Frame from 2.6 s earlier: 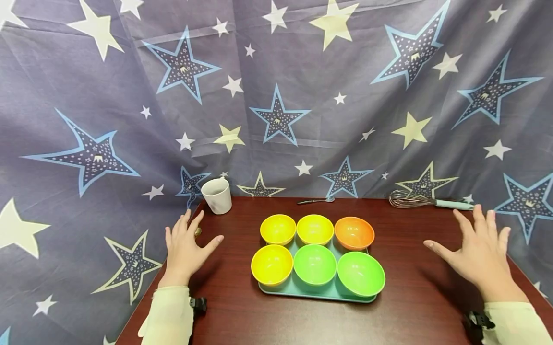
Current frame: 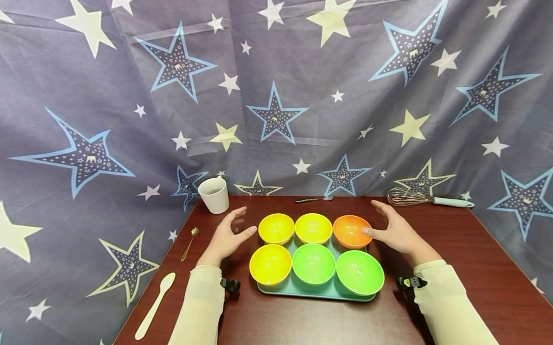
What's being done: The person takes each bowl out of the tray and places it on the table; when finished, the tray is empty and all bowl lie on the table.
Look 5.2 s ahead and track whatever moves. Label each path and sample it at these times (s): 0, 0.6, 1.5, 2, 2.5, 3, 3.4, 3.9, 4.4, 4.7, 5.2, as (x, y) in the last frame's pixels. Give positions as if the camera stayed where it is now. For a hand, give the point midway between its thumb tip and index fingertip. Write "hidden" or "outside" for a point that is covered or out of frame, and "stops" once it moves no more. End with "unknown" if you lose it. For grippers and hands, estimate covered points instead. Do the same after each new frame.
orange bowl: (353, 232) (353, 232) (350, 230) (349, 230) (350, 229) (358, 224) (370, 221) (378, 222) (379, 226) stops
left hand: (246, 217) (255, 221) (259, 226) stops
right hand: (361, 215) (348, 224) (343, 226) (343, 227) (343, 227) (351, 222) (362, 218) (370, 219) (372, 222) stops

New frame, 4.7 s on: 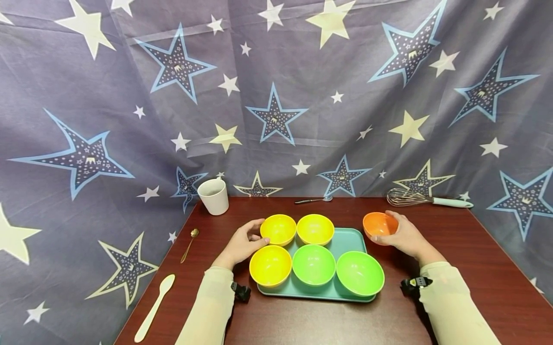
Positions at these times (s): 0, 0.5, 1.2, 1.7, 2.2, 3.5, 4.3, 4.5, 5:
right hand: (373, 223) (373, 225) (375, 223) (367, 210) (348, 204) (318, 218) (313, 226) (311, 227) (310, 229)

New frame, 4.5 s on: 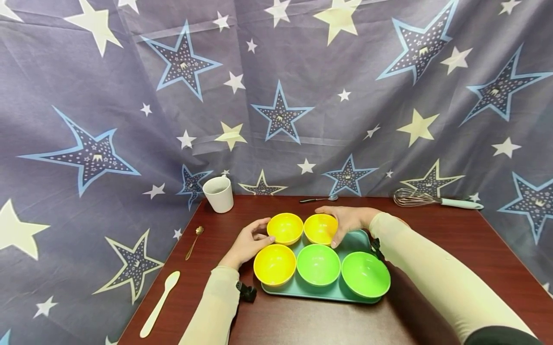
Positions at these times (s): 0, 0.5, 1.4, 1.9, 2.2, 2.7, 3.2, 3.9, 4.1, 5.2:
yellow bowl: (321, 229) (320, 229) (327, 222) (334, 214) (340, 212) (359, 209) (388, 202) (435, 200) (438, 203) (439, 223)
right hand: (316, 226) (315, 229) (321, 222) (327, 213) (333, 212) (351, 207) (379, 201) (425, 198) (429, 202) (432, 222)

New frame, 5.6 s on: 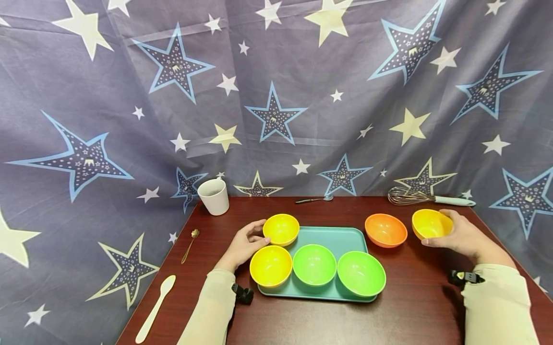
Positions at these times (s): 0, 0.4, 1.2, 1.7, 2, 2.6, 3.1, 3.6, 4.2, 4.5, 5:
right hand: (425, 225) (425, 227) (420, 232) (420, 232) (421, 229) (421, 212) (411, 205) (393, 198) (362, 194) (345, 192) (325, 194)

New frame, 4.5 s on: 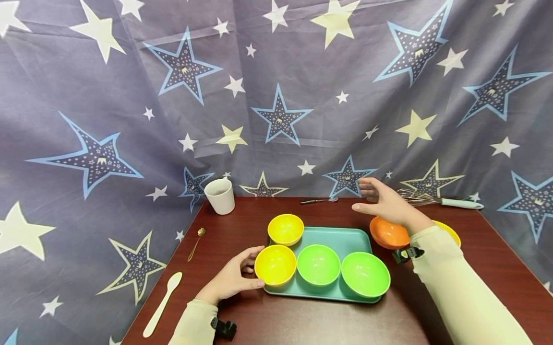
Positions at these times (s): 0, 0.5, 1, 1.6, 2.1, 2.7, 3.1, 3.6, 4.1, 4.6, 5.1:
yellow bowl: (286, 229) (286, 229) (286, 229) (286, 229) (286, 229) (286, 229) (283, 230) (281, 230) (286, 223) (290, 212) (302, 208)
right hand: (350, 192) (330, 195) (310, 205) (295, 215) (286, 220) (280, 225) (278, 227) (278, 230) (281, 222) (285, 213) (295, 207)

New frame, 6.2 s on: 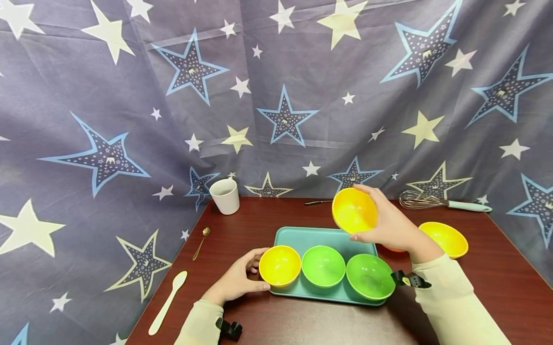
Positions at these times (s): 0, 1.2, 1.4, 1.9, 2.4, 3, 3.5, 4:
yellow bowl: (354, 211) (469, 196) (481, 199) (491, 210) (485, 214) (493, 229) (492, 240) (495, 245)
right hand: (346, 210) (459, 193) (472, 195) (483, 206) (479, 212) (488, 226) (490, 238) (494, 243)

